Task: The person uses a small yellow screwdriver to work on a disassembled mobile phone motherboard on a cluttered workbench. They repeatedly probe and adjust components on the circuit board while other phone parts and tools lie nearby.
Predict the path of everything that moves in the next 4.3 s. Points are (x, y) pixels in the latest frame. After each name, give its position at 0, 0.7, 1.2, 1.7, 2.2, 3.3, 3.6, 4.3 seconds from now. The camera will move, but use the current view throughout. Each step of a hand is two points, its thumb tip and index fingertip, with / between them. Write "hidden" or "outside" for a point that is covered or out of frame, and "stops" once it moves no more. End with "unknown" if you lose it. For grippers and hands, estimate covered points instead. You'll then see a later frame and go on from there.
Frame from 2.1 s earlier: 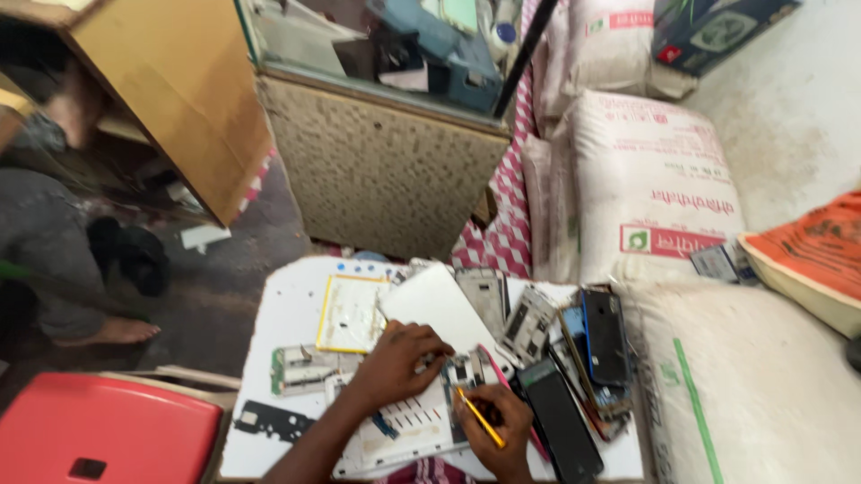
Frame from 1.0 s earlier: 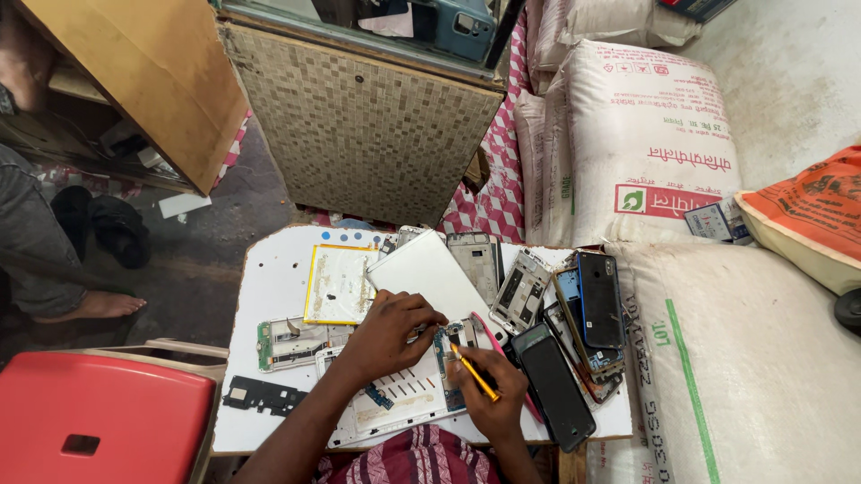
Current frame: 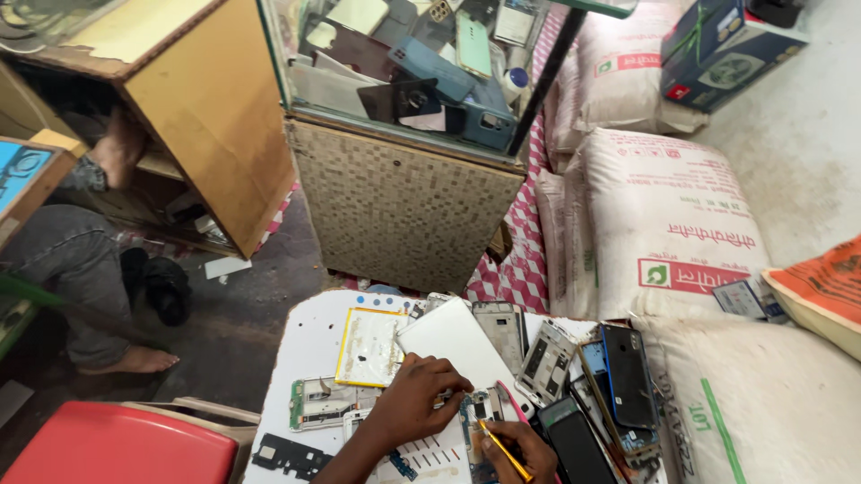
small yellow screwdriver: (504, 450) (506, 438) (509, 440) (497, 441) (489, 437) (475, 431) (476, 424) (491, 431)
right hand: (489, 435)/(491, 424) (495, 430)/(497, 417) (493, 431)/(495, 420) (486, 431)/(488, 420) (481, 431)/(485, 418) (476, 413)/(468, 418) (479, 425)/(472, 406) (480, 430)/(478, 410)

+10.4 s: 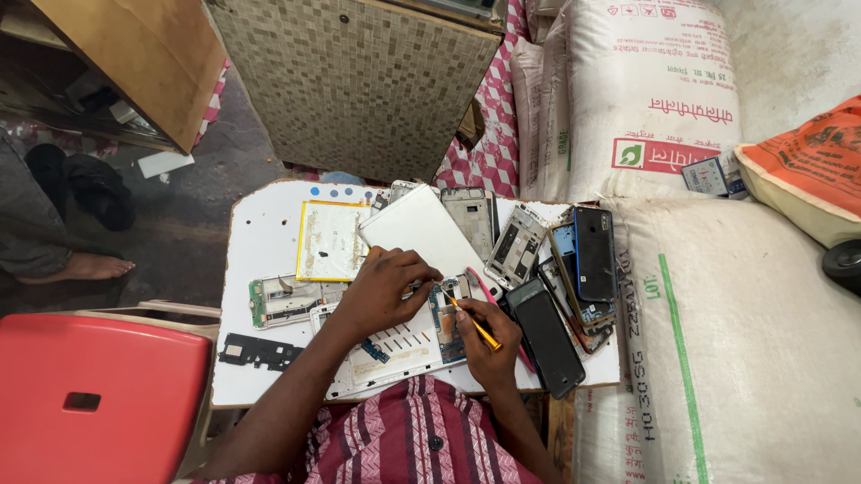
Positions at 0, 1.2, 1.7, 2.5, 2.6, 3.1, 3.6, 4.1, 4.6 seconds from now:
left hand: (430, 291)/(436, 283) (431, 289)/(437, 281) (430, 290)/(437, 281) (430, 286)/(436, 277) (440, 301)/(448, 289) (493, 414)/(519, 394) (553, 429)/(584, 398) (549, 414)/(582, 381) (466, 253)/(471, 245)

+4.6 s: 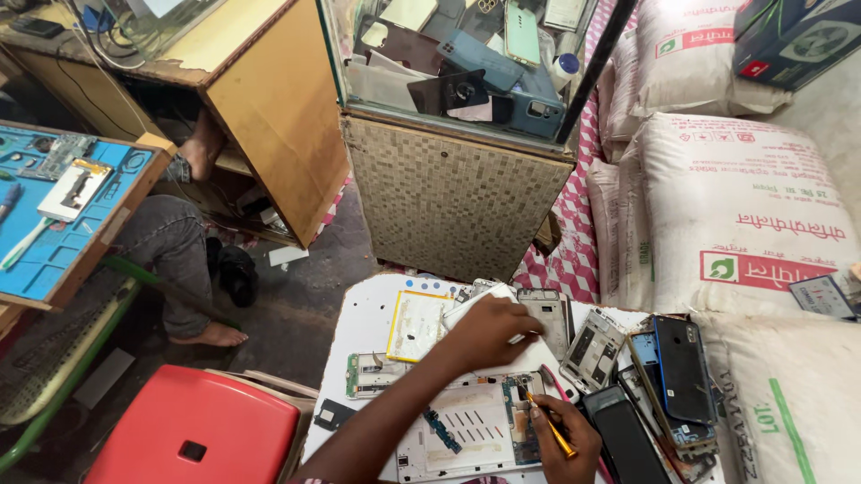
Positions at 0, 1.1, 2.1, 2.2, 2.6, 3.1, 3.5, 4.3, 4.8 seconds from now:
left hand: (541, 345)/(546, 338) (514, 373)/(511, 354) stops
right hand: (539, 411)/(540, 398) (533, 414)/(535, 401) (532, 412)/(531, 399) (532, 411)/(531, 399) (530, 411)/(531, 397) (524, 412)/(525, 397) stops

